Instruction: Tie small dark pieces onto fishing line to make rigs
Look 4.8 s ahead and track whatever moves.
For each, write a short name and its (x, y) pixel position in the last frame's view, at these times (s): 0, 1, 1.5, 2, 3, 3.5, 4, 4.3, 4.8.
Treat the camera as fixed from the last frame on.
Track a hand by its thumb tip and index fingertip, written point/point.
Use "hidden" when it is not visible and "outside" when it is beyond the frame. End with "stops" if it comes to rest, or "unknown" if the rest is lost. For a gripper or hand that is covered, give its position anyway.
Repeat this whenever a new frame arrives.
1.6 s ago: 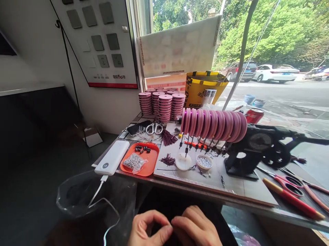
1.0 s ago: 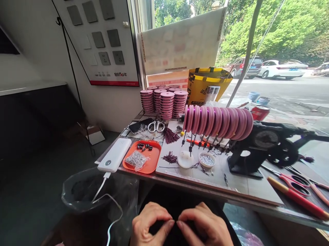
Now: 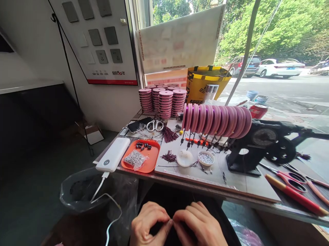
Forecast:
fishing line with small dark pieces: (172, 220) (169, 218) (171, 220) (174, 216) (170, 220) (184, 210) (187, 207) stops
left hand: (169, 219)/(167, 227) (165, 215)/(169, 227) (167, 216)/(167, 226) (179, 230)/(175, 218) (166, 218)/(166, 226) (185, 219)/(186, 216) (187, 207)/(186, 208) stops
right hand: (178, 217)/(176, 225) (177, 215)/(175, 224) (176, 215)/(174, 220) (179, 214)/(178, 223) (174, 215)/(175, 226) (183, 205)/(178, 211) (216, 173)/(207, 168) (219, 174)/(212, 174) (210, 176)/(205, 179)

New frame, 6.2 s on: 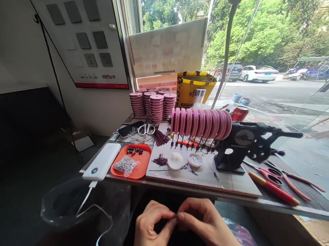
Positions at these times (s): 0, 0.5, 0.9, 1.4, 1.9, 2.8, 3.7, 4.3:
fishing line with small dark pieces: (177, 216) (177, 217) (175, 218) (173, 216) (163, 215) (170, 213) (171, 222) (167, 216)
left hand: (176, 216)/(176, 223) (175, 217)/(175, 225) (171, 217)/(171, 227) (172, 215)/(171, 220) (162, 209)/(159, 210) (170, 210)/(169, 229) (171, 226)/(169, 230) (164, 213)/(164, 226)
right hand: (175, 215)/(178, 225) (175, 215)/(178, 227) (173, 218)/(178, 231) (207, 172)/(206, 176) (175, 217)/(173, 207) (175, 213)/(173, 221) (172, 219)/(173, 227) (174, 211)/(172, 217)

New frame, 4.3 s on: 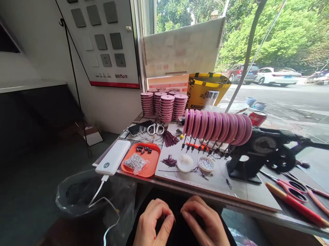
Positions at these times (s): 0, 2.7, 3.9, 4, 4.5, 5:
small silver swivel: hidden (142, 161) (162, 198) (164, 202) (173, 216) (173, 218)
left hand: (174, 212)/(173, 225) (140, 160)/(141, 164) (163, 198)/(157, 186) (166, 203)/(160, 190) (173, 216)/(170, 198) (168, 221)/(173, 217)

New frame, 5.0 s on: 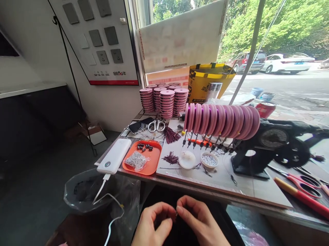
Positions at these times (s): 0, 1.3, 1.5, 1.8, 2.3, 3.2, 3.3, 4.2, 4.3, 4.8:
fishing line with small dark pieces: (176, 211) (175, 210) (175, 210) (175, 211) (176, 210) (174, 191) (171, 182) (174, 177) stops
small silver swivel: (175, 216) (172, 210) (172, 209) (174, 211) hidden hidden hidden hidden hidden hidden
left hand: (170, 220)/(175, 215) (166, 210)/(170, 220) (166, 210)/(170, 219) (167, 210)/(173, 221) (169, 212)/(176, 217) (167, 188)/(170, 196) (161, 184)/(165, 186) (173, 200)/(179, 203) (171, 200)/(177, 204) (167, 197)/(173, 202)
right hand: (176, 207)/(177, 213) (180, 209)/(182, 219) (180, 209)/(181, 219) (177, 210)/(178, 222) (177, 209)/(178, 217) (180, 190)/(180, 198) (178, 180)/(179, 187) (179, 176)/(178, 181) stops

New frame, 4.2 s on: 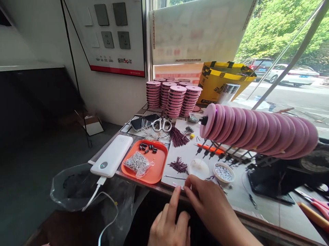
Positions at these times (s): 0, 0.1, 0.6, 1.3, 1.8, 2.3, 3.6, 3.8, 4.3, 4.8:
fishing line with small dark pieces: (182, 188) (182, 188) (182, 188) (198, 190) (200, 188) (201, 189) (220, 192) (222, 194) (224, 196) (202, 192)
left hand: (181, 218)/(186, 220) (178, 216)/(184, 221) (172, 212)/(178, 217) (171, 207)/(186, 187) (171, 204)/(191, 188) (172, 202)/(192, 187) (234, 130)/(222, 101) (229, 129)/(215, 98) (174, 214)/(184, 201) (162, 202)/(179, 186)
right hand: (188, 187)/(187, 194) (188, 187)/(187, 194) (188, 188)/(187, 195) (226, 196)/(225, 206) (230, 196)/(228, 202) (233, 196)/(232, 201) (226, 199)/(231, 210) (224, 196)/(233, 210) (224, 192)/(232, 205) (223, 192)/(232, 204)

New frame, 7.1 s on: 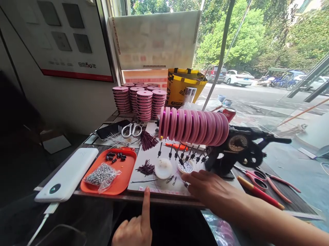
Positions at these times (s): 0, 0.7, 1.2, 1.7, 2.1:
fishing line with small dark pieces: hidden (169, 206) (151, 214) (150, 211) (151, 217)

